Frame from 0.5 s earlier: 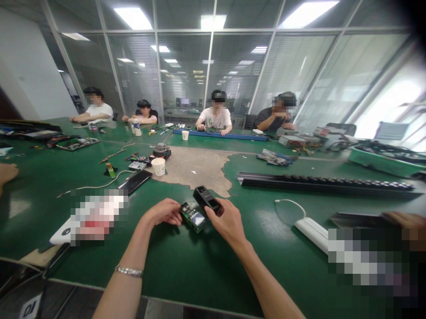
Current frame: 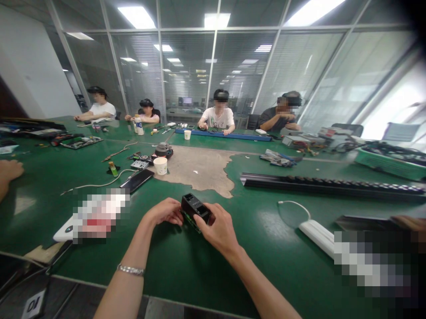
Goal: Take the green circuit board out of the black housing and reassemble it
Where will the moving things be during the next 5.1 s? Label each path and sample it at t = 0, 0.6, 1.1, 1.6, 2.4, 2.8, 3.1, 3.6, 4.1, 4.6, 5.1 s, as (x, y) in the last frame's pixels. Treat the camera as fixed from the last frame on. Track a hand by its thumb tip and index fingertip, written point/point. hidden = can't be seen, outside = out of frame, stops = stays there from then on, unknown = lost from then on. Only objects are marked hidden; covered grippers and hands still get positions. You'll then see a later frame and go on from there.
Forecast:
black plastic housing: (196, 209) (195, 216) (191, 217) (208, 201) (209, 206) (199, 210) (195, 214) (193, 219) (193, 219) (197, 214) (214, 201)
left hand: (186, 208)/(186, 212) (181, 201)/(181, 204) (184, 202)/(182, 206) (183, 202)/(183, 205) (185, 206)/(184, 213) (183, 209)/(184, 214) (185, 208)/(186, 216) (179, 201)/(180, 205) (182, 203)/(181, 206) stops
right hand: (199, 216)/(201, 208) (198, 226)/(201, 212) (192, 227)/(199, 225) (210, 210)/(212, 205) (211, 212)/(213, 207) (202, 219)/(203, 211) (200, 224)/(201, 214) (195, 230)/(201, 217) (197, 227)/(200, 221) (201, 221)/(203, 215) (217, 209)/(219, 204)

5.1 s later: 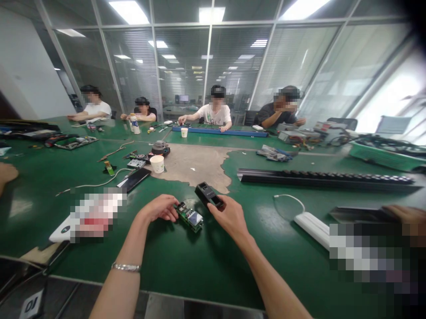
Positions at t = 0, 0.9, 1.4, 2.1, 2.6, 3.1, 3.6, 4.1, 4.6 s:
black plastic housing: (210, 197) (205, 203) (195, 204) (189, 215) (189, 215) (206, 197) (204, 204) (200, 202) (188, 214)
right hand: (212, 204)/(215, 200) (208, 209)/(212, 201) (200, 212)/(202, 203) (191, 221)/(195, 211) (191, 223)/(196, 218) (209, 204)/(211, 198) (206, 211)/(211, 204) (203, 207)/(205, 205) (192, 222)/(195, 214)

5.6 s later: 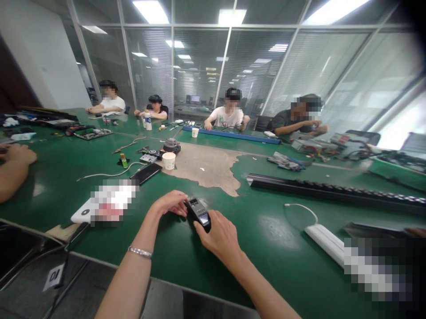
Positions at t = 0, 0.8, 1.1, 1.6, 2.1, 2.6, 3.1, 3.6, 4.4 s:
black plastic housing: (198, 214) (219, 200) (215, 206) (215, 202) (201, 211) (199, 216) (199, 213) (218, 199) (216, 201)
right hand: (200, 222)/(207, 220) (221, 204)/(223, 204) (216, 213)/(222, 209) (220, 205)/(220, 204) (204, 217)/(207, 213) (199, 228)/(205, 217) (200, 221)/(204, 217) (221, 205)/(222, 198) (219, 208)/(223, 201)

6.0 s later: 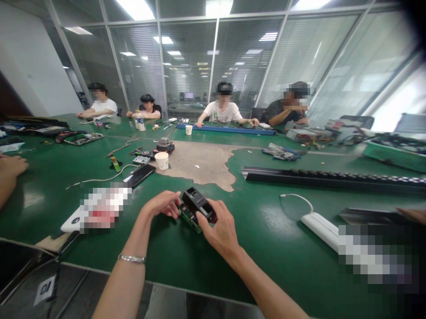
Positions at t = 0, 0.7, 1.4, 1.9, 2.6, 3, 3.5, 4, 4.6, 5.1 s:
black plastic housing: (198, 205) (208, 205) (194, 207) (192, 216) (196, 209) (207, 201) (207, 205) (195, 208) (192, 216) (196, 210)
right hand: (201, 213)/(204, 202) (211, 212)/(216, 203) (198, 216)/(200, 204) (194, 223)/(197, 209) (199, 217)/(202, 208) (210, 207)/(214, 199) (210, 211)/(213, 203) (199, 217)/(202, 206) (197, 225)/(198, 215) (200, 218)/(201, 208)

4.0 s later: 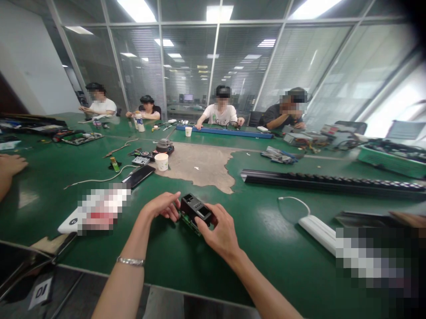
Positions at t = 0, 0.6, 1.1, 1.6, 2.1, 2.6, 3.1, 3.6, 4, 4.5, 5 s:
black plastic housing: (196, 210) (193, 218) (197, 212) (208, 206) (202, 206) (192, 218) (194, 218) (209, 206) (210, 204) (200, 211) (193, 220)
right hand: (200, 219)/(203, 208) (197, 227)/(199, 217) (201, 220)/(202, 210) (210, 213)/(214, 204) (205, 212)/(207, 202) (195, 226)/(197, 212) (196, 226)/(198, 216) (211, 211)/(215, 203) (213, 211)/(216, 205) (203, 219)/(203, 209) (196, 227)/(198, 212)

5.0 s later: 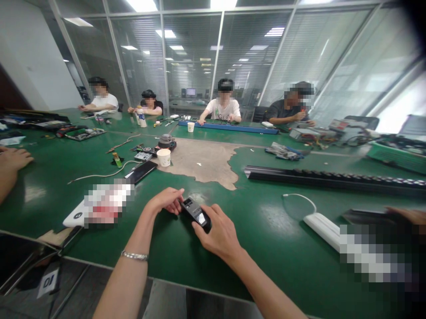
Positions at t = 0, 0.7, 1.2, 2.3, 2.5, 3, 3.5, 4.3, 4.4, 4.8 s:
black plastic housing: (196, 215) (206, 200) (211, 203) (197, 212) (196, 215) (202, 204) (210, 202) (200, 207) (199, 208) (197, 214)
right hand: (199, 223)/(201, 207) (211, 207)/(212, 202) (214, 208)/(218, 201) (202, 220)/(203, 203) (202, 223)/(200, 208) (208, 213)/(211, 195) (214, 209)/(219, 194) (206, 215)/(207, 201) (205, 216)/(206, 202) (203, 222)/(203, 202)

